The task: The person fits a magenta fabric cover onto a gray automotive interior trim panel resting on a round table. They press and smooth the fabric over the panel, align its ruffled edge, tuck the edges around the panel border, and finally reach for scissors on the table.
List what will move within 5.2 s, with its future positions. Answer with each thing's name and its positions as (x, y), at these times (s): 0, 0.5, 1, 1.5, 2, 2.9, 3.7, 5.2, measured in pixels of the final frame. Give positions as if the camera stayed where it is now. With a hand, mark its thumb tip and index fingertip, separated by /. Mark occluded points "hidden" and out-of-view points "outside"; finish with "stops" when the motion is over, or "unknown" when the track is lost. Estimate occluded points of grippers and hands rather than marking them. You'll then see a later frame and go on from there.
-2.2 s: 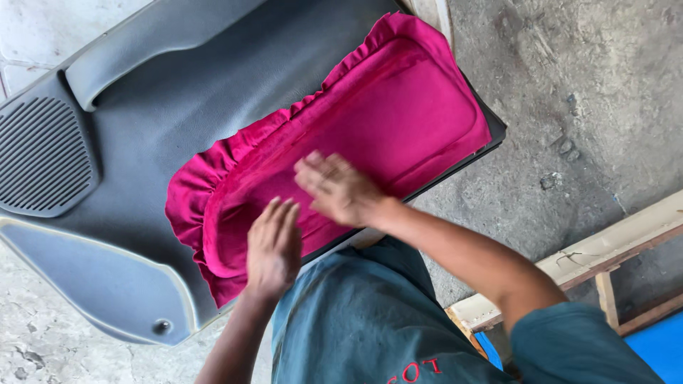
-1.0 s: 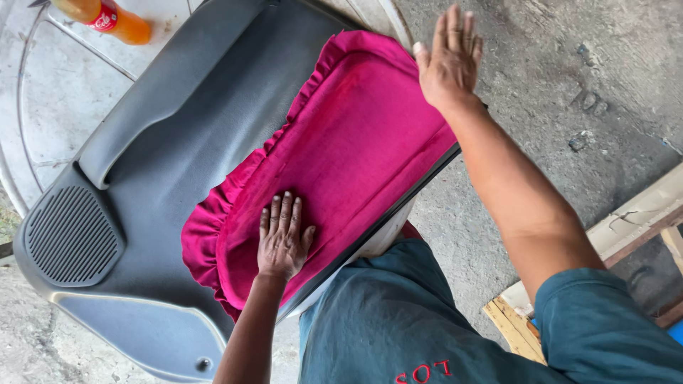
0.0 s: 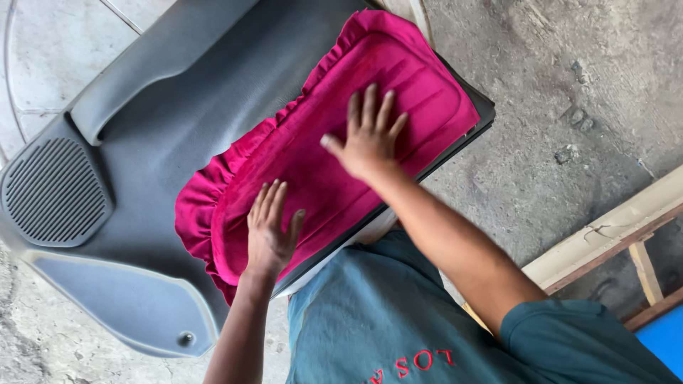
gray car door trim panel: (229, 155) (212, 151) (216, 163) (219, 167) (224, 167) (223, 163) (222, 166) (219, 161)
left hand: (301, 212)/(282, 183) (216, 249)/(186, 232) (220, 258)/(213, 247) (205, 274)/(206, 262) (205, 276)/(206, 263) (205, 273)/(207, 260) (209, 269)/(208, 258) (212, 267)/(207, 254)
right hand: (323, 140)/(356, 91) (274, 277)/(260, 236) (498, 86)/(495, 77) (506, 88)/(503, 77) (509, 89)/(505, 79) (504, 87)/(503, 76) (502, 85)/(501, 77) (500, 83)/(500, 73)

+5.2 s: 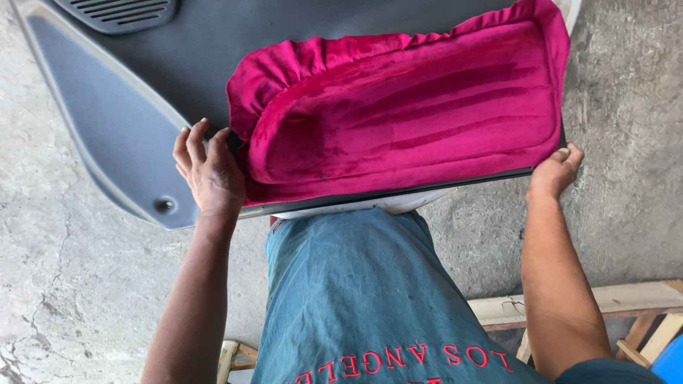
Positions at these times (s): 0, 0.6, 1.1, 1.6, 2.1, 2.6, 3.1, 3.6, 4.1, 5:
magenta fabric cover: (403, 109) (407, 108) (403, 108) (404, 112) (407, 109) (408, 110) (400, 115) (388, 120) stops
right hand: (569, 145)/(571, 138) (566, 148)/(569, 137) (567, 147)/(570, 138) (566, 150)/(567, 140) (566, 148)/(569, 138) (567, 148)/(569, 136) (571, 142)/(574, 135) (546, 139)/(569, 128) (434, 166)/(461, 143) (490, 129)/(522, 100)

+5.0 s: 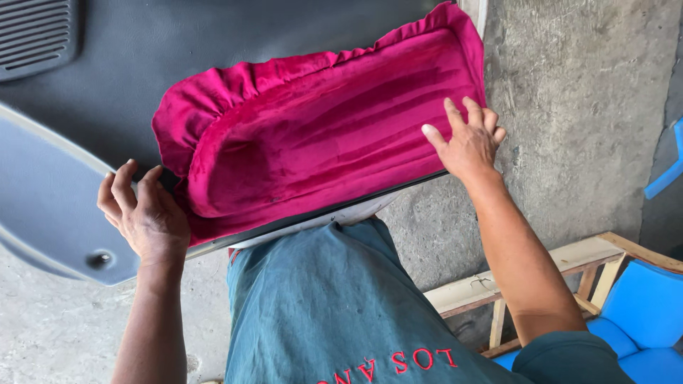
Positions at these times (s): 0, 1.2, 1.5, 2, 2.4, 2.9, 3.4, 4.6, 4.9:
gray car door trim panel: (224, 80) (215, 79) (216, 79) (218, 71) (223, 72) (223, 65) (235, 68) (285, 69) (308, 71)
magenta fabric cover: (329, 130) (328, 128) (328, 129) (328, 130) (331, 129) (332, 128) (337, 128) stops
left hand: (156, 193)/(163, 177) (157, 190)/(165, 174) (156, 190)/(161, 175) (160, 186)/(166, 174) (158, 188)/(162, 174) (157, 188)/(161, 171) (154, 187)/(158, 169) (144, 189)/(150, 169) (138, 189)/(142, 170)
right hand: (424, 130)/(447, 100) (411, 135)/(432, 106) (353, 170)/(372, 136) (412, 103)/(440, 80) (310, 171)/(327, 136) (374, 92)/(409, 63) (285, 166)/(301, 121) (278, 164)/(296, 120) (375, 98)/(410, 72)

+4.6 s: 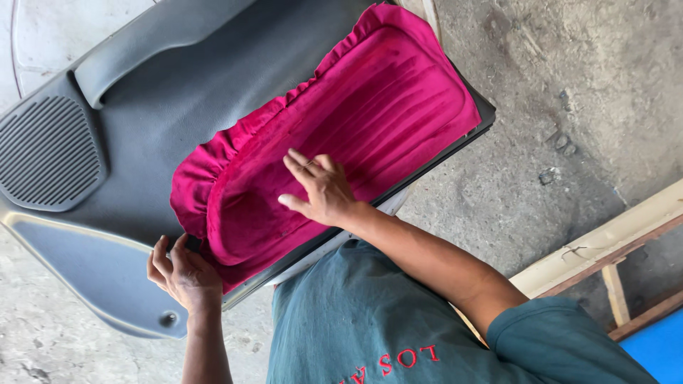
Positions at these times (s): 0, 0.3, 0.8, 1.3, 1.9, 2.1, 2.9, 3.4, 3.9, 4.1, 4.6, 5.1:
gray car door trim panel: (224, 133) (241, 128) (295, 118) (298, 119) (287, 113) (290, 111) (293, 111) (302, 117) (294, 127) (294, 127) (269, 172) (275, 158)
magenta fabric cover: (329, 147) (320, 150) (311, 148) (314, 147) (318, 145) (319, 147) (316, 145) (307, 145) (298, 143) stops
left hand: (188, 254)/(188, 237) (184, 256)/(183, 239) (175, 257)/(176, 242) (172, 257)/(174, 242) (174, 258)/(175, 242) (174, 259)/(176, 243) (172, 260)/(174, 244) (165, 255)/(162, 241) (136, 299)/(123, 290) (221, 327)/(207, 324) (336, 312)/(327, 311) (314, 269)/(305, 270)
right hand: (283, 200)/(289, 157) (355, 110)/(378, 73) (294, 180)/(293, 137) (366, 107)/(382, 75) (318, 159)/(310, 128) (320, 149)/(320, 115) (338, 114)/(353, 75) (296, 202)/(294, 165) (491, 141)/(494, 133) (486, 107)/(488, 99) (460, 80)/(457, 74) (461, 88)/(458, 86)

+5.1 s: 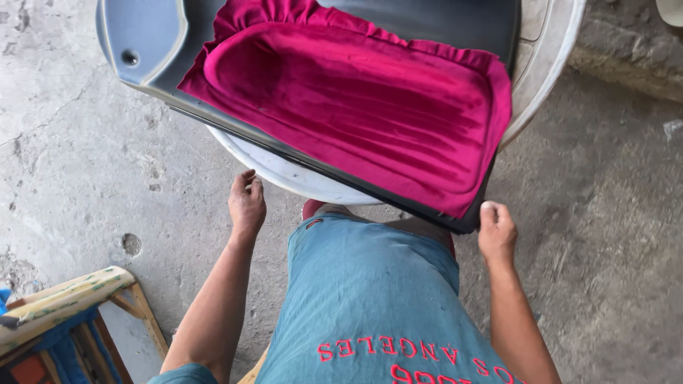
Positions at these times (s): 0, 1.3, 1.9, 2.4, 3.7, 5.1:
gray car door trim panel: (326, 48) (369, 57) (373, 44) (369, 49) (390, 53) (386, 53)
magenta fabric cover: (347, 105) (361, 93) (353, 113) (365, 111) (373, 115) (373, 108)
left hand: (257, 179)/(252, 172) (395, 204)/(392, 205) (435, 224)/(423, 226) (386, 204)/(381, 205) (411, 215)/(401, 218) (379, 169)/(333, 188)
right hand: (486, 205)/(486, 204) (495, 85)/(488, 76) (483, 32)/(480, 28) (481, 22)/(483, 18) (472, 23)/(478, 16) (473, 17)/(481, 11)

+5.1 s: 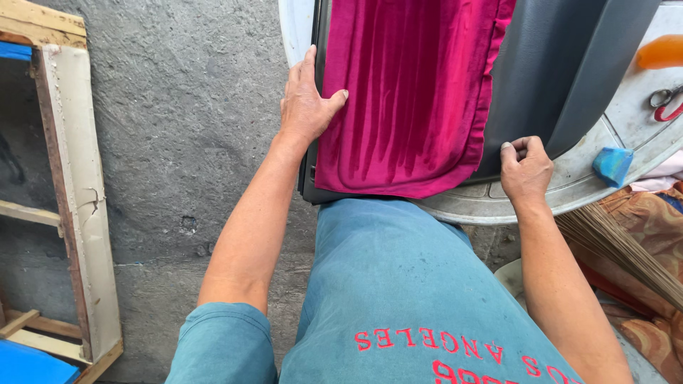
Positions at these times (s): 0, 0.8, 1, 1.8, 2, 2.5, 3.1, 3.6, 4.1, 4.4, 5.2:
gray car door trim panel: (475, 64) (487, 41) (489, 33) (485, 19) (487, 17) (472, 51) (466, 67) (464, 72) (458, 74) (456, 83) (455, 88)
magenta fabric cover: (408, 69) (410, 42) (410, 35) (410, 25) (412, 18) (394, 52) (385, 71) (382, 75) (377, 79) (376, 86) (379, 90)
right hand: (507, 145)/(512, 150) (502, 149)/(507, 156) (501, 149)/(505, 157) (498, 143)/(502, 150) (495, 136)/(500, 142) (494, 124)/(500, 127) (492, 124)/(498, 127) (490, 122)/(498, 124) (487, 126)/(494, 129) (487, 128)/(495, 132) (492, 130)/(499, 133)

